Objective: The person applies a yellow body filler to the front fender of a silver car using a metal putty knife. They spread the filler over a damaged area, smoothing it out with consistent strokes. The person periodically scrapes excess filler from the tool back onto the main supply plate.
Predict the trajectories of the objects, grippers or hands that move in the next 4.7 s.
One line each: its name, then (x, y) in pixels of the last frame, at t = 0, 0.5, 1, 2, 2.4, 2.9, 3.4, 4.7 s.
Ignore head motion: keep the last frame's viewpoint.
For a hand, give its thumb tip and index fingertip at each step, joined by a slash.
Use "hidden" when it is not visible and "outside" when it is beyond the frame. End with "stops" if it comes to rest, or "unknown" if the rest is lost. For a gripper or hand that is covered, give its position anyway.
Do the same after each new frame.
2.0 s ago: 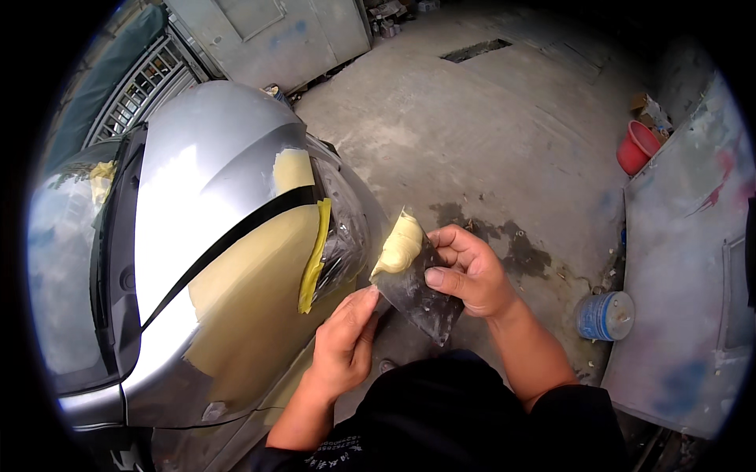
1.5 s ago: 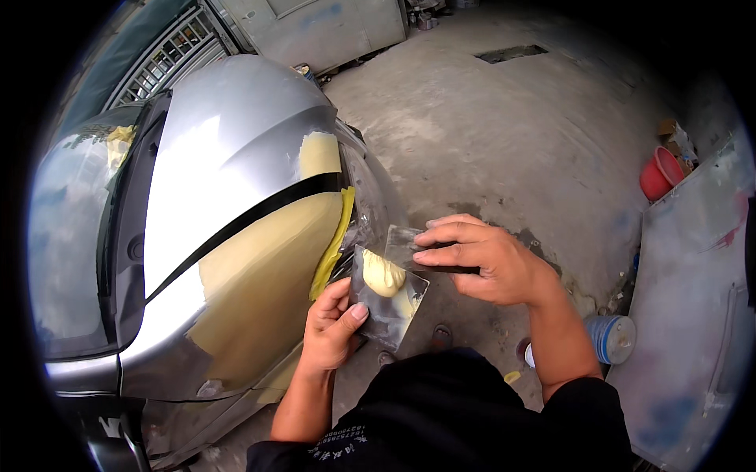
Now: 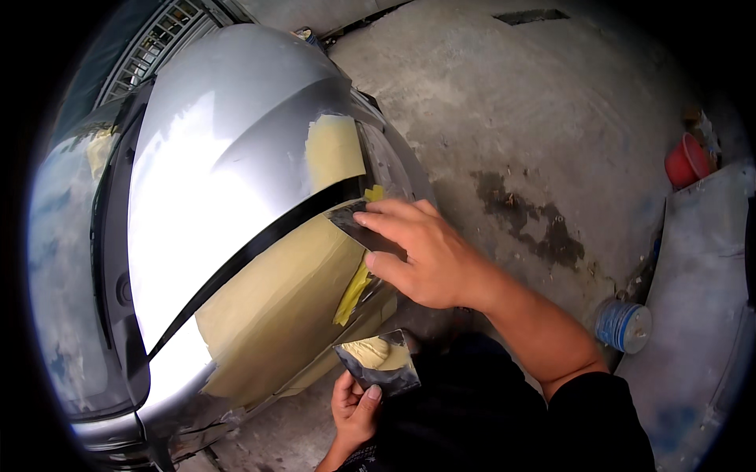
metal plate with yellow filler: (378, 362) (378, 360) (369, 369) (326, 392) (283, 393) (265, 375) (281, 400) (266, 374)
metal putty scraper: (364, 228) (376, 231) (364, 213) (343, 293) (326, 315) (329, 435) (398, 215) (324, 398)
left hand: (378, 388)/(359, 358) (375, 386)/(363, 358) (365, 393)/(350, 363) (316, 411)/(313, 383) (284, 415)/(264, 378) (281, 418)/(262, 375) (295, 432)/(249, 394) (278, 413)/(251, 368)
right hand: (378, 258)/(368, 218) (387, 256)/(376, 218) (377, 239)/(373, 204) (329, 322)/(353, 271) (314, 344)/(337, 296) (362, 451)/(338, 424) (407, 240)/(400, 201) (354, 441)/(318, 406)

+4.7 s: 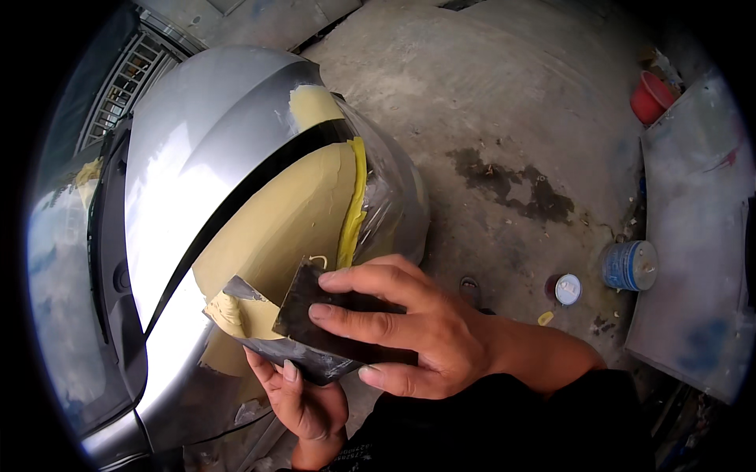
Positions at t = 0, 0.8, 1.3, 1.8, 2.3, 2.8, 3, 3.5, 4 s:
metal plate with yellow filler: (269, 330) (278, 360) (260, 363) (268, 344) (267, 320) (239, 378) (242, 379) (241, 370) (264, 346)
metal putty scraper: (331, 316) (354, 169) (334, 245) (349, 399) (365, 342) (337, 226) (335, 224) (347, 231) (347, 276)
left hand: (287, 375)/(253, 329) (290, 393)/(249, 358) (267, 396)/(234, 357) (282, 382)/(250, 336) (303, 380)/(251, 336) (276, 419)/(210, 401) (276, 420)/(213, 397) (273, 413)/(213, 387) (278, 390)/(233, 347)
right hand: (376, 375)/(324, 324) (362, 188)/(352, 164) (333, 275)/(335, 223) (380, 414)/(344, 381) (392, 383)/(370, 354) (345, 263)/(348, 206) (339, 261)/(339, 210) (354, 263)/(349, 215) (372, 332)/(346, 282)

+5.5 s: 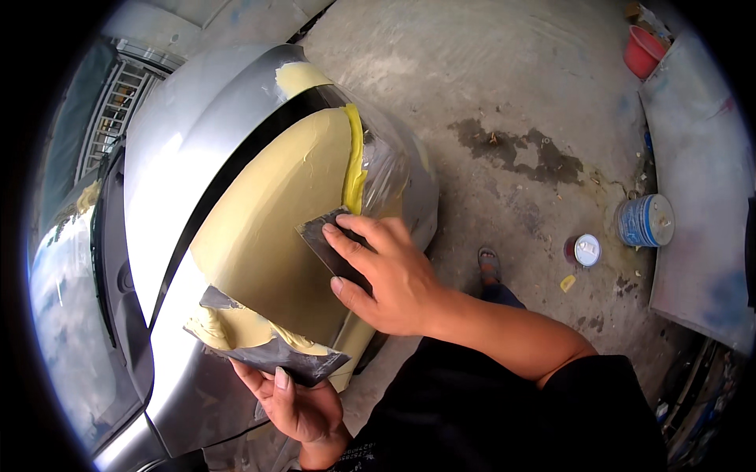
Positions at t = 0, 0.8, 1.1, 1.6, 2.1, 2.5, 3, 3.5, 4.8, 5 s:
metal plate with yellow filler: (265, 340) (267, 341) (270, 339) (279, 337) (286, 325) (283, 325) (288, 310) (304, 280) (324, 366) (325, 365)
metal putty scraper: (337, 248) (323, 189) (344, 218) (354, 215) (359, 229) (383, 180) (355, 213) (430, 138) (391, 182) (386, 202)
left hand: (280, 378)/(236, 336) (289, 379)/(239, 342) (289, 379)/(241, 341) (298, 378)/(246, 339) (302, 369)/(254, 326) (302, 367)/(249, 325) (305, 352)/(255, 310) (331, 318)/(263, 289) (355, 399)/(292, 376) (354, 398)/(293, 375)
right hand: (343, 284)/(335, 228) (341, 211)/(329, 169) (364, 250)/(346, 199) (371, 245)/(350, 202) (383, 273)/(359, 219) (388, 219)/(377, 171) (368, 251)/(355, 200) (448, 125)/(401, 135) (402, 156)/(369, 162) (396, 176)/(366, 183)

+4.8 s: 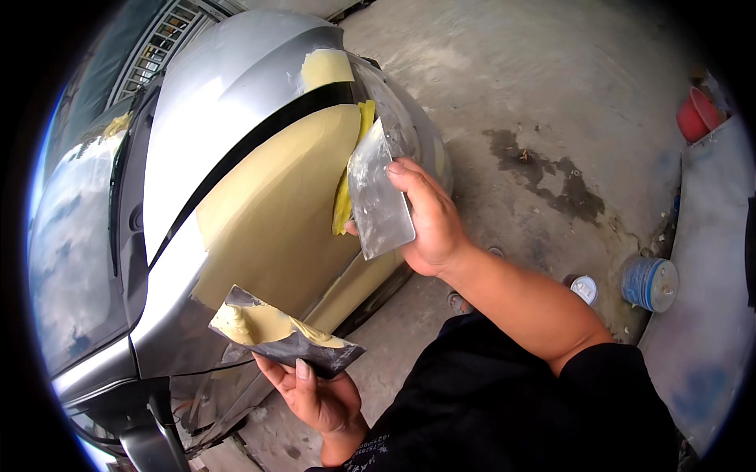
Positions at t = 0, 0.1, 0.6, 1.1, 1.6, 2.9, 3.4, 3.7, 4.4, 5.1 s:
metal plate with yellow filler: (283, 334) (285, 334) (311, 262) (368, 260) (364, 257) (341, 237) (341, 217) (342, 193) (430, 186) (411, 116)
metal putty scraper: (379, 191) (371, 208) (431, 232) (396, 82) (333, 94) (341, 131) (404, 107) (435, 122) (445, 95) (462, 109)
left hand: (300, 369)/(256, 335) (300, 368)/(257, 335) (340, 296)/(276, 269) (409, 283)/(338, 286) (404, 277)/(339, 282) (377, 253)/(313, 260) (378, 233)/(312, 237) (380, 206)/(308, 210) (473, 179)/(408, 198) (488, 117)/(422, 110)
right hand: (394, 170)/(365, 167) (384, 187)/(358, 186) (467, 255)/(435, 233) (429, 79)/(404, 70) (370, 75)/(349, 76) (391, 150)/(348, 122) (445, 131)/(404, 108) (473, 136)/(431, 120) (461, 85)/(432, 91) (466, 99)/(432, 99)

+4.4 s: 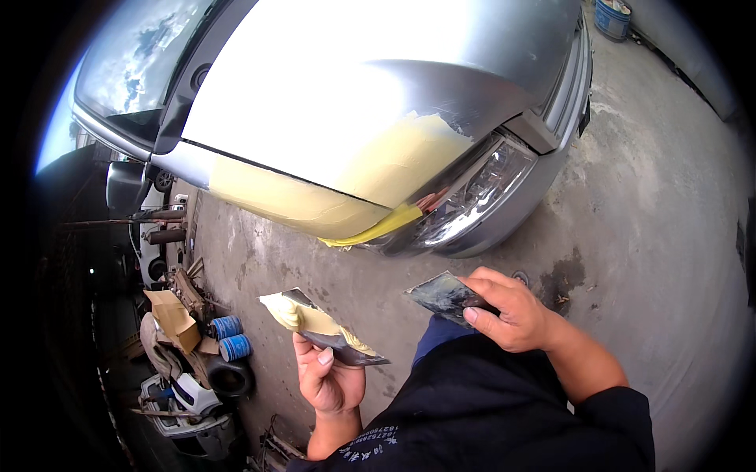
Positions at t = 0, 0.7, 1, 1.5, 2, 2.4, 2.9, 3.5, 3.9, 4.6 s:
metal plate with yellow filler: (319, 327) (315, 329) (327, 337) (343, 350) (316, 322) (270, 327) (278, 282) (276, 275) (282, 281) (270, 271)
metal putty scraper: (450, 300) (415, 331) (391, 331) (338, 330) (340, 316) (389, 268) (292, 188) (314, 190) (306, 184) (287, 329)
left hand: (329, 357)/(303, 317) (355, 376)/(305, 346) (355, 351)/(343, 342) (326, 354)/(322, 321) (318, 347)/(305, 312) (288, 357)/(258, 335) (279, 307)/(265, 279) (275, 301)/(265, 270) (280, 309)/(268, 276) (276, 305)/(273, 269)
right hand: (472, 313)/(455, 282) (427, 334)/(422, 296) (409, 341)/(396, 289) (401, 346)/(336, 353) (375, 349)/(337, 339) (426, 299)/(379, 267) (337, 231)/(291, 196) (354, 231)/(316, 194) (354, 224)/(314, 188) (323, 360)/(262, 341)

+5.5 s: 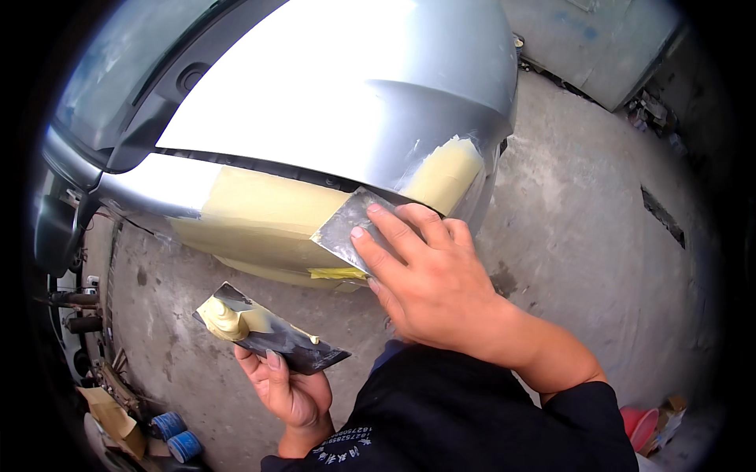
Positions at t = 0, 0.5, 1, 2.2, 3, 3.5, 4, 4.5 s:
metal plate with yellow filler: (267, 329) (289, 327) (273, 331) (295, 330) (293, 330) (304, 330) (302, 329) (284, 327)
metal putty scraper: (358, 230) (418, 249) (387, 271) (447, 269) (376, 207) (389, 211) (414, 226) (410, 289)
left hand: (271, 356)/(241, 324) (294, 358)/(263, 322) (276, 360)/(249, 327) (300, 357)/(263, 322) (296, 357)/(267, 323) (307, 358)/(276, 323) (304, 356)/(277, 323) (288, 356)/(259, 320)
right hand: (384, 281)/(366, 235) (435, 293)/(425, 254) (418, 324)/(396, 278) (470, 308)/(446, 265) (440, 225)/(399, 204) (456, 236)/(416, 210) (465, 253)/(436, 227) (436, 331)/(412, 291)

